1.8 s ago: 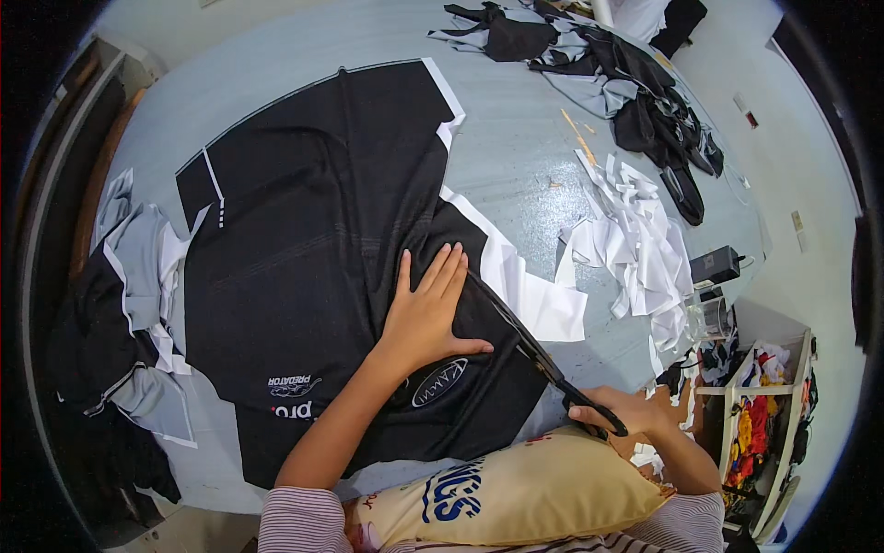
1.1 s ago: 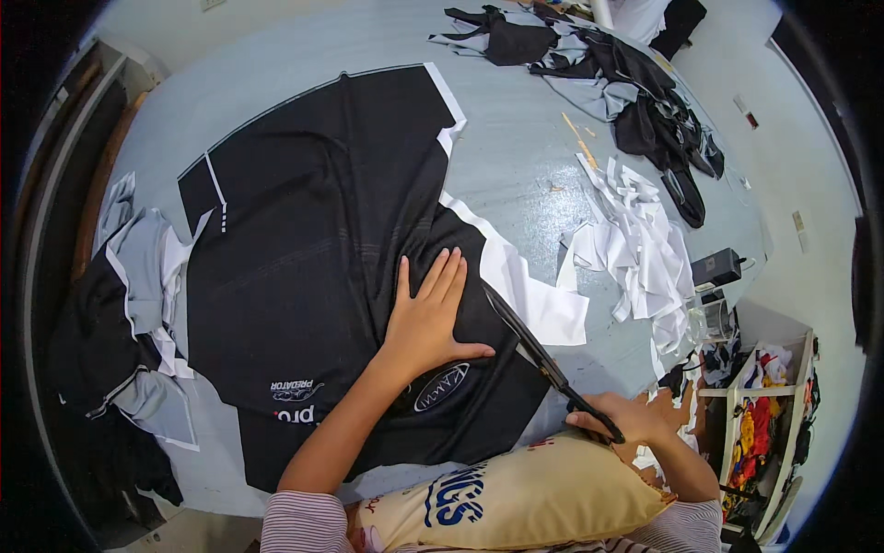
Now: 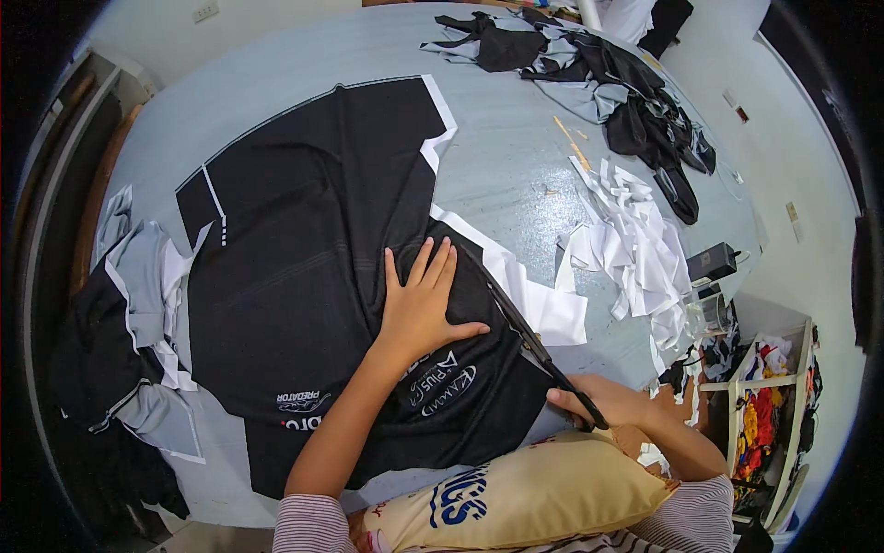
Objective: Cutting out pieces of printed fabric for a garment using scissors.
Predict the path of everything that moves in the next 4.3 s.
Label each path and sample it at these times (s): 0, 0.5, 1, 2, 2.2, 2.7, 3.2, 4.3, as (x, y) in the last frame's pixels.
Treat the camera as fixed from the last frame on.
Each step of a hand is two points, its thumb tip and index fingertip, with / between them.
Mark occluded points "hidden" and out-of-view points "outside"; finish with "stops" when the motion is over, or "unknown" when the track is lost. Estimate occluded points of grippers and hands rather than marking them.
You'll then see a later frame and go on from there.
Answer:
large black scissors: (535, 347) (541, 349) (546, 344) (526, 349) (542, 348) (545, 355) (545, 358) (513, 349)
black printed fabric panel: (340, 283) (340, 285) (339, 286) (337, 288) (337, 293) (339, 308) (330, 335) (330, 318)
right hand: (547, 393)/(564, 409) (549, 394)/(564, 411) (553, 393)/(573, 409) (539, 394)/(555, 409) (561, 396)/(575, 407) (567, 401)/(587, 415) (576, 407)/(594, 415) (523, 400)/(545, 418)

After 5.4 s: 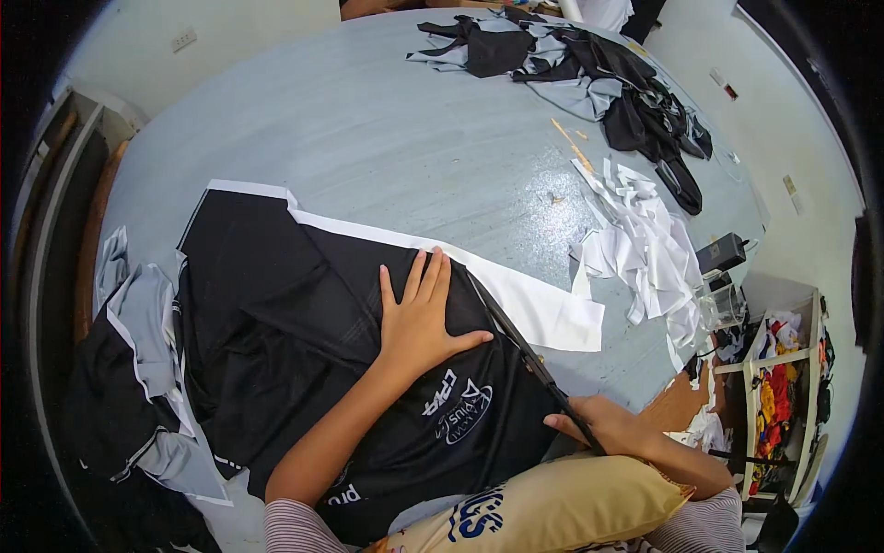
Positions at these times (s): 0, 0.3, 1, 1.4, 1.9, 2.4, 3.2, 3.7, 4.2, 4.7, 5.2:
large black scissors: (536, 366) (537, 367) (524, 352) (543, 343) (580, 369) (561, 355) (569, 352) (568, 353) (556, 344) (545, 334) (533, 325)
right hand: (547, 422)/(575, 431) (550, 418)/(576, 431) (528, 396)/(553, 416) (550, 395)/(566, 413) (614, 427)/(620, 417) (595, 400)/(612, 393) (599, 401)/(619, 388) (598, 399)/(620, 389) (583, 393)/(607, 379) (570, 390)/(598, 370) (558, 380)/(582, 364)

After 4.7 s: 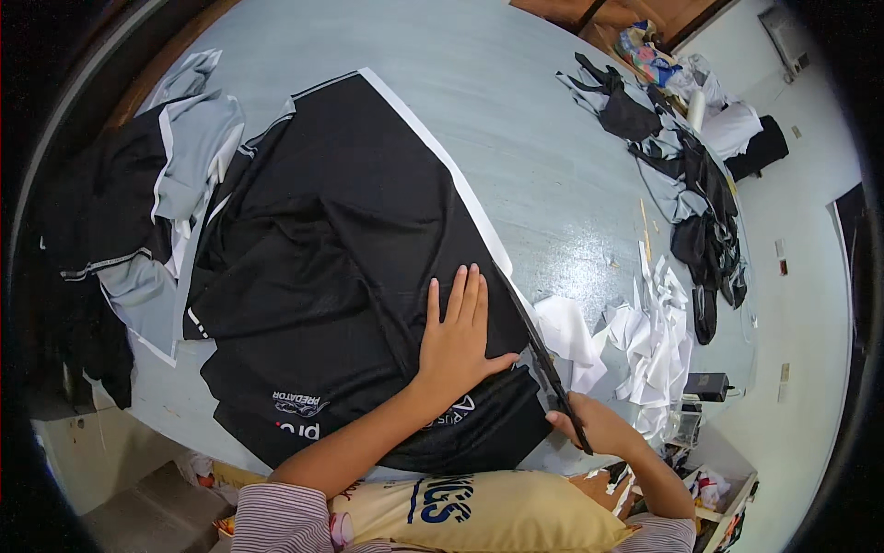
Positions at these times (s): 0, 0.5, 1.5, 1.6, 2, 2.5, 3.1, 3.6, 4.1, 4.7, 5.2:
large black scissors: (547, 365) (544, 352) (535, 328) (532, 321) (528, 310) (518, 293) (505, 269) (513, 258) (556, 369) (539, 392) (590, 344)
black printed fabric panel: (356, 281) (355, 281) (351, 283) (351, 283) (350, 283) (348, 283) (352, 275) (355, 275) (351, 288) (373, 268) (385, 275)
right hand: (546, 421)/(571, 419) (543, 408)/(563, 407) (538, 376)/(555, 386) (533, 372)/(555, 384) (531, 355)/(554, 370) (520, 333)/(545, 353) (499, 298)/(528, 326) (517, 284)/(530, 324) (558, 422)/(561, 433) (535, 436)/(539, 433) (574, 410)/(561, 400)

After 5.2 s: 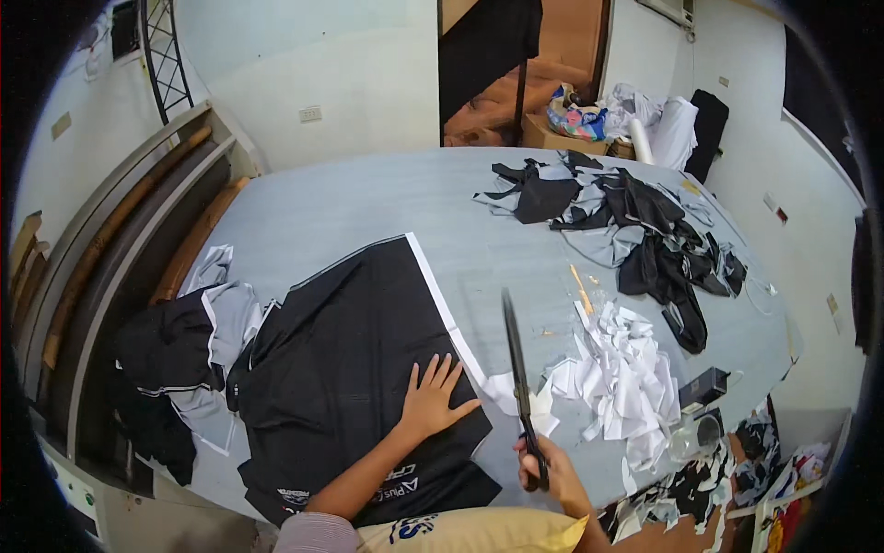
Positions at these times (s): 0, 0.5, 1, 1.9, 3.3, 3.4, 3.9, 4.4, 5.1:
large black scissors: (524, 401) (489, 416) (481, 398) (473, 379) (469, 365) (466, 361) (464, 349) (461, 340) (452, 321)
left hand: (476, 404)/(456, 362) (458, 408)/(463, 388) (455, 403)/(459, 389) (461, 409)/(463, 393) (462, 410)/(464, 397) stops
right hand: (521, 457)/(518, 453) (497, 454)/(504, 465) (486, 427)/(496, 446) (473, 399)/(488, 422) (462, 378)/(483, 405) (459, 373)/(480, 402) (456, 363)/(482, 390) (450, 350)/(480, 380) (442, 328)/(471, 358)

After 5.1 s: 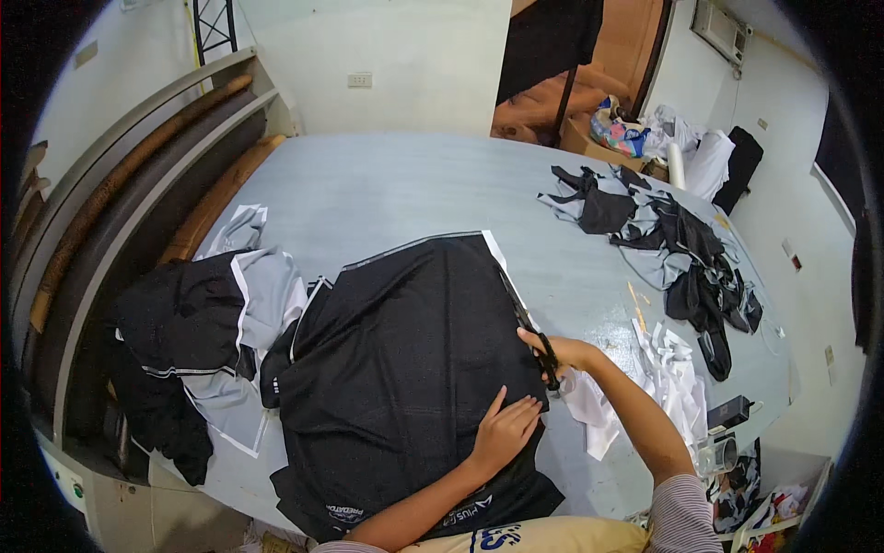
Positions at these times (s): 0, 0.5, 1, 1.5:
large black scissors: (526, 325) (524, 313) (518, 299) (517, 294)
black printed fabric panel: (412, 390) (411, 383) (413, 376) (411, 370)
right hand: (519, 331)/(537, 364) (513, 316)/(532, 347) (508, 303)/(523, 333) (501, 296)/(520, 325)

